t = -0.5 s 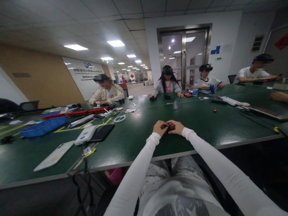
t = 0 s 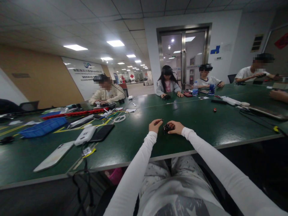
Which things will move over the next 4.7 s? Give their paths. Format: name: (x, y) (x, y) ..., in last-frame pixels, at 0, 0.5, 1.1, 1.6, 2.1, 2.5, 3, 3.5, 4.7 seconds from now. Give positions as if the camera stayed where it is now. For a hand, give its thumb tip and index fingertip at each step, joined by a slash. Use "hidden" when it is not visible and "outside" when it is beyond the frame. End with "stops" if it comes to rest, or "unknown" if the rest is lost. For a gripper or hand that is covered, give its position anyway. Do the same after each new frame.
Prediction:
small black earbud case: (167, 128) (167, 128) (166, 125) (123, 133) (117, 136) (117, 136) (118, 136) (119, 136) (160, 126)
small dark earbud: (161, 120) (149, 119) hidden hidden hidden hidden hidden hidden hidden
left hand: (162, 122)/(161, 120) (151, 120)/(150, 119) (164, 127)/(164, 124) (123, 131)/(122, 129) (114, 133)/(112, 132) (115, 135)/(114, 132) (116, 135)/(115, 133) (117, 135)/(117, 134) (160, 128)/(162, 125)

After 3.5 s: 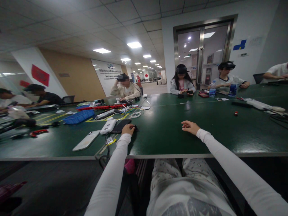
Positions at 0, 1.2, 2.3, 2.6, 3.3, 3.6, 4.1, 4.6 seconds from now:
small black earbud case: (135, 128) (174, 123) (183, 125) (183, 125) (182, 126) (181, 125) (157, 122) (137, 126)
left hand: (134, 128)/(134, 126) (174, 125)/(176, 122) (181, 126)/(182, 123) (175, 120)/(174, 116) (172, 118)/(171, 116) (179, 126)/(179, 124) (156, 124)/(157, 122) (133, 125)/(133, 124)

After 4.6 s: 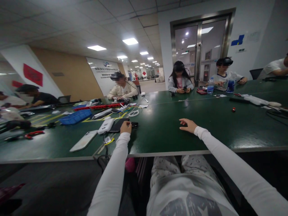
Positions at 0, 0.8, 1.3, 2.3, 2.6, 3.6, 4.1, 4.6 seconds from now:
small black earbud case: (134, 125) (135, 126) (135, 126) (135, 125) (136, 125) (160, 122) (178, 122) (180, 122)
left hand: (131, 124)/(130, 123) (133, 123)/(132, 121) (134, 124)/(132, 122) (135, 125)/(134, 123) (136, 125)/(136, 123) (161, 124)/(163, 121) (178, 123)/(179, 120) (178, 124)/(180, 121)
right hand: (181, 128)/(179, 120) (181, 129)/(179, 121) (181, 129)/(179, 122) (181, 129)/(179, 123) (181, 129)/(179, 123) (181, 129)/(179, 121) (180, 130)/(180, 114) (181, 130)/(179, 117)

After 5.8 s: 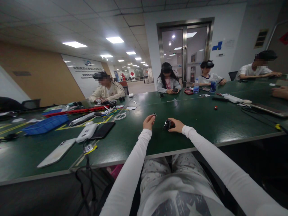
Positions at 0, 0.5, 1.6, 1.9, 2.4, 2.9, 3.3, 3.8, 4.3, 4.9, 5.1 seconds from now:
small black earbud case: (169, 125) (169, 125) (123, 132) (123, 132) (123, 132) (124, 132) (125, 131) (125, 131) (135, 129) (159, 126) (166, 125)
left hand: (155, 117)/(154, 116) (165, 125)/(166, 123) (120, 129)/(120, 127) (121, 130)/(120, 127) (122, 130)/(122, 128) (123, 130)/(122, 128) (123, 130)/(121, 129) (125, 130)/(124, 128) (136, 129)/(137, 127) (159, 127)/(161, 124) (164, 127)/(166, 123)
right hand: (170, 131)/(168, 119) (171, 129)/(168, 120) (172, 131)/(168, 124) stops

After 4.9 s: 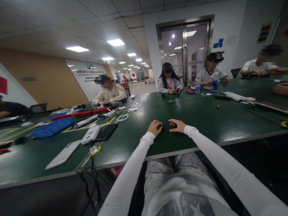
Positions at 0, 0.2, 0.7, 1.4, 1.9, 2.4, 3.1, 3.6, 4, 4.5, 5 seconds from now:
small black earbud case: (161, 126) (168, 125) (171, 124) (171, 125) (171, 125) (170, 125) (147, 124) (118, 132) (120, 132) stops
small dark earbud: hidden hidden hidden (155, 116) (154, 115) (166, 121) hidden hidden hidden hidden hidden
left hand: (161, 127)/(163, 124) (166, 127)/(168, 123) (170, 126)/(172, 123) (156, 118)/(155, 116) (154, 117)/(153, 116) (166, 122)/(165, 121) (147, 124)/(147, 122) (117, 131)/(116, 130) (120, 131)/(118, 130) (117, 131)/(116, 131) (118, 132)/(117, 131)

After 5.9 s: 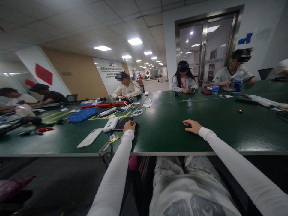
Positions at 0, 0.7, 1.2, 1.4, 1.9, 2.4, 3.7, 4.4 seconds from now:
small black earbud case: (136, 125) (152, 124) (185, 123) (185, 123) (185, 123) (185, 122) (185, 123) (152, 121)
left hand: (135, 124)/(134, 123) (153, 124)/(153, 122) (183, 124)/(184, 122) (184, 124)/(184, 121) (184, 124)/(184, 121) (183, 123)/(184, 120) (182, 121)/(181, 118) (151, 121)/(151, 119)

